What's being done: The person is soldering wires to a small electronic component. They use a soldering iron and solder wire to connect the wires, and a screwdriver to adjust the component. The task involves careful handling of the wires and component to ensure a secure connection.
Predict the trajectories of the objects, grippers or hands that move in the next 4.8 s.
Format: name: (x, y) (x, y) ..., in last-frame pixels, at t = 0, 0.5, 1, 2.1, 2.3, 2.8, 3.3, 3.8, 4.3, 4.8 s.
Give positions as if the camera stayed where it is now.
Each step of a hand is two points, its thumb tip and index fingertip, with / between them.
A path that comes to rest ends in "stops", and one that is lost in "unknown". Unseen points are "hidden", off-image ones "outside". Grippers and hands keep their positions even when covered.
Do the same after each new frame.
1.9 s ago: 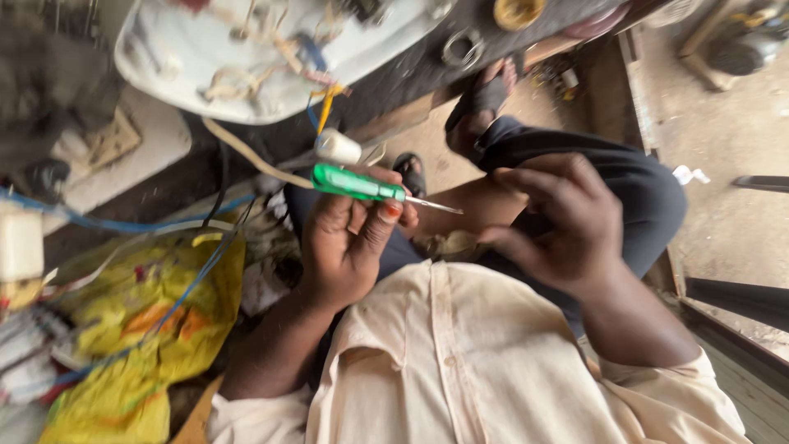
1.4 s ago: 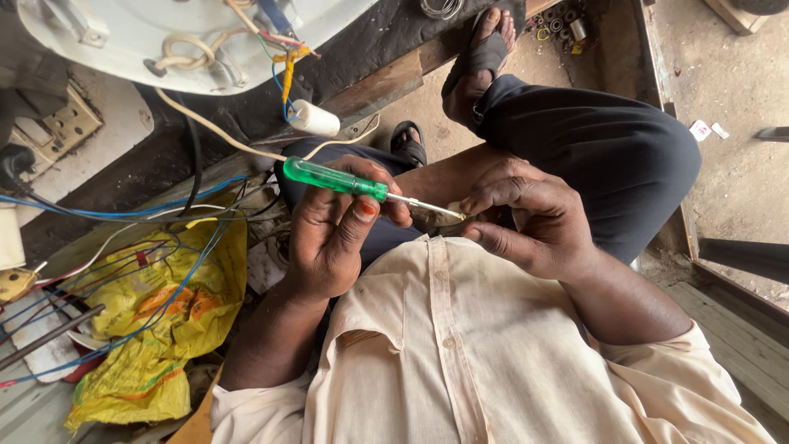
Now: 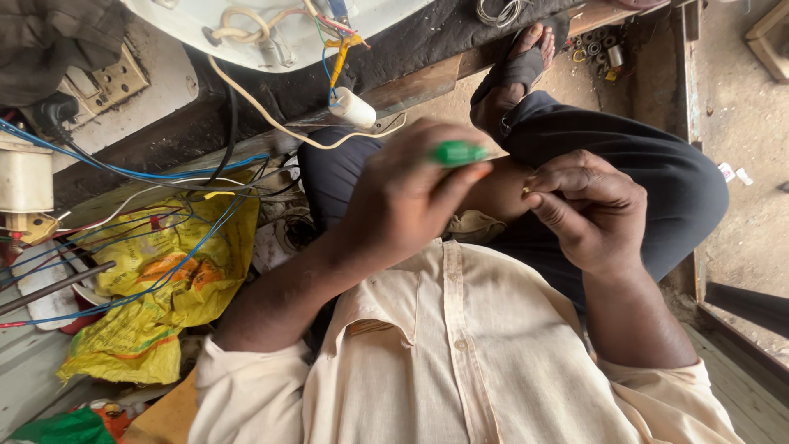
white fan base with exposed wiring: (271, 25) (271, 25) (271, 25) outside outside outside outside outside outside outside
right hand: (526, 199)/(534, 190) (559, 192)/(558, 175) (566, 186)/(565, 161) (389, 32)/outside (381, 55)/outside (368, 69)/outside (349, 71)/outside (348, 62)/outside (419, 24)/outside (417, 14)/outside

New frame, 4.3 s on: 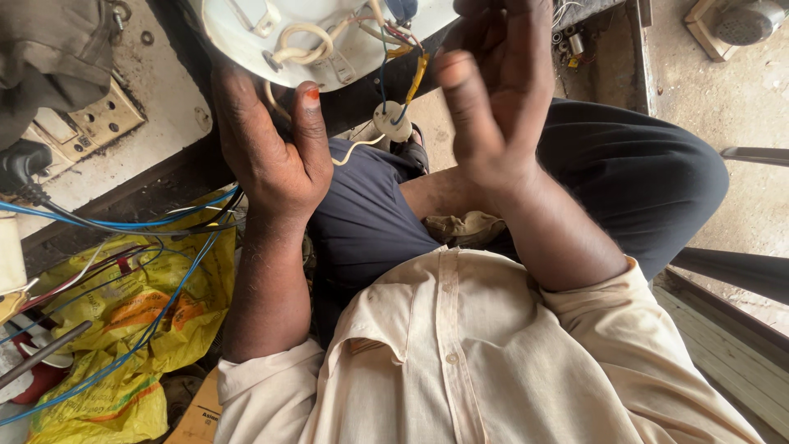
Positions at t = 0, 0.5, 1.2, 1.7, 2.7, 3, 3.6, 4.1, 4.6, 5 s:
wooden-handled soldering iron: hidden hidden hidden hidden hidden hidden hidden hidden (388, 251) (495, 198)
white fan base with exposed wiring: (327, 25) (323, 27) (322, 29) (355, 20) outside stops
left hand: (309, 94)/(233, 49) (306, 96)/(228, 50) (310, 93)/(226, 47) (317, 87)/(255, 37) outside outside outside (61, 253)/outside (386, 362)/(373, 367) (508, 276)/(547, 271)
right hand: (437, 61)/outside (437, 52)/outside (403, 67)/outside (395, 51)/outside (482, 112)/(532, 54) (479, 113)/(526, 45) (464, 137)/(514, 64) (485, 175)/(517, 102) (479, 291)/(452, 214) (540, 236)/(500, 194)

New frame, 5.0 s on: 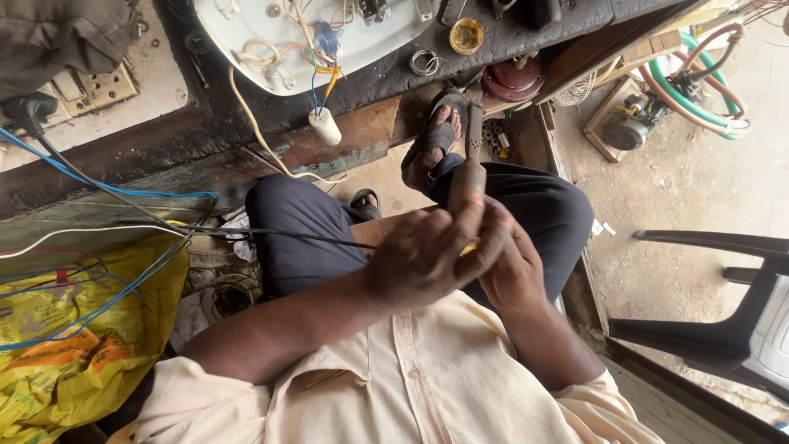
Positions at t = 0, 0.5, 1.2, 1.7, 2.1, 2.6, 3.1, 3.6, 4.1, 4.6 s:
small round tin of yellow flux: (466, 36) (466, 36) (470, 41) (473, 46) (453, 59) (452, 78) (447, 76) (447, 80) (448, 85) (447, 106)
wooden-handled soldering iron: (470, 173) (555, 156) (590, 176) (571, 177) (528, 173) (532, 172) (519, 175) (526, 170) (629, 133) hidden
left hand: (479, 241)/(508, 218) (467, 206)/(478, 162) (458, 45)/(463, 11) (476, 67)/outside (460, 81)/(458, 34) (452, 102)/(461, 51) (435, 99)/(466, 63) (440, 107)/(468, 75) (440, 109)/(453, 56) (443, 129)/(452, 73)
right hand: (502, 222)/(471, 196) (554, 203)/(543, 188) (597, 224)/(587, 190) (586, 218)/(547, 186) (558, 206)/(515, 185) (562, 200)/(531, 177) (533, 215)/(546, 174) (543, 211)/(559, 166) (631, 173)/(654, 148) (631, 16)/(645, 6)

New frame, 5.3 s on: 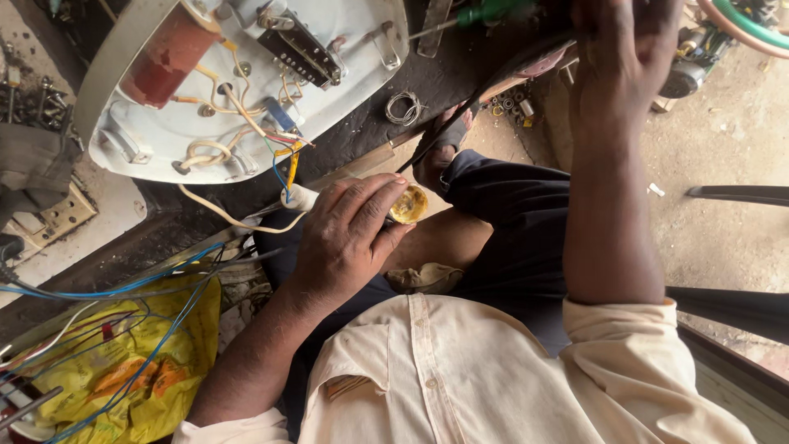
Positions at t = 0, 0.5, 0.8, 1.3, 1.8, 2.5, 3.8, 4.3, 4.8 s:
green-handled screwdriver: (471, 16) (471, 16) (471, 16) hidden hidden (491, 178) (495, 279) (468, 276) (469, 263)
small round tin of yellow flux: (407, 203) (401, 210) (397, 211) (398, 216) (391, 221) (391, 229) (408, 229) stops
wooden-handled soldering iron: hidden hidden (593, 4) (550, 5) stops
left hand: (410, 227)/(402, 179) (404, 231)/(396, 186) (401, 232)/(390, 188) (402, 238)/(389, 193) (396, 241)/(381, 197) (403, 251)/(377, 210) (414, 244)/(396, 208) (416, 239)/(392, 203) (410, 250)/(402, 211)
right hand: outside outside (563, 11)/outside (449, 63)/(439, 21) (461, 24)/(459, 7) (568, 127)/(556, 121) (460, 252)/(467, 242) (438, 248)/(448, 242) (435, 242)/(445, 232)

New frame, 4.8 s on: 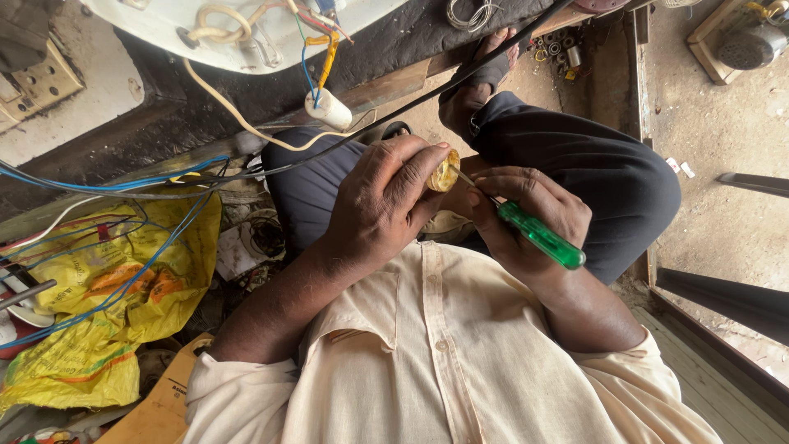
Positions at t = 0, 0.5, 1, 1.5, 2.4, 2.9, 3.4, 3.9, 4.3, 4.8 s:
green-handled screwdriver: (519, 221) (518, 218) (515, 217) (531, 228) (522, 215) (547, 210) (681, 225) (689, 220) (611, 184) (516, 188)
small round tin of yellow flux: (443, 170) (440, 170) (444, 174) (438, 172) (438, 179) (442, 179) (469, 113) (502, 32) outside outside
left hand: (438, 196)/(443, 147) (432, 198)/(438, 146) (439, 203)/(441, 150) (439, 200)/(435, 142) (435, 207)/(439, 151) (439, 207)/(441, 149) (565, 51)/(592, 12) unknown
right hand: (471, 192)/(485, 182) (469, 187)/(483, 180) (467, 187)/(477, 176) (474, 197)/(487, 187) (468, 186)/(480, 179) (491, 190)/(503, 184) (638, 195)/(657, 182) (661, 187)/(676, 174) (595, 198)/(597, 176) (505, 248)/(494, 229)

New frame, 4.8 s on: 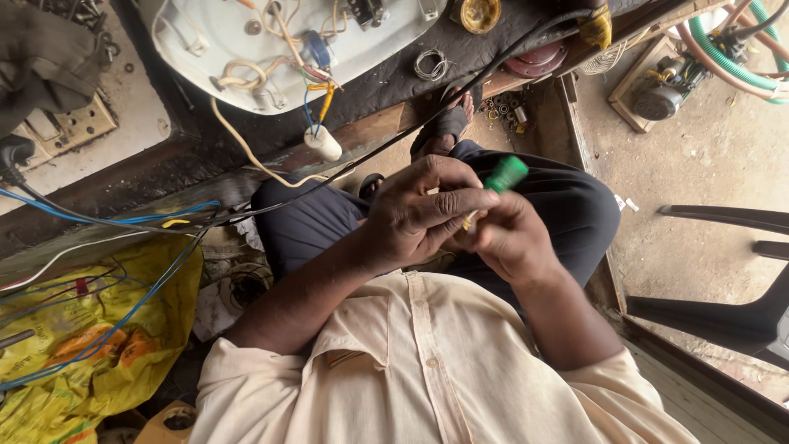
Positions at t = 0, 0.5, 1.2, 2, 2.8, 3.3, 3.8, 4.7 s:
green-handled screwdriver: (493, 189) (460, 182) (451, 181) (406, 180) hidden hidden hidden hidden
left hand: (483, 217)/(495, 199) (452, 220)/(474, 198) (455, 222)/(468, 191) (428, 204)/(442, 177) (464, 75)/(445, 74) (490, 115)/(453, 111) (325, 96)/(329, 85) (350, 87)/(345, 78)
right hand: (490, 237)/(479, 224) (472, 254)/(477, 226) (468, 242)/(471, 223) (479, 228)/(482, 221) (475, 206)/(477, 202) (473, 200)/(475, 195) (471, 200)/(473, 196) (462, 188)/(457, 178)

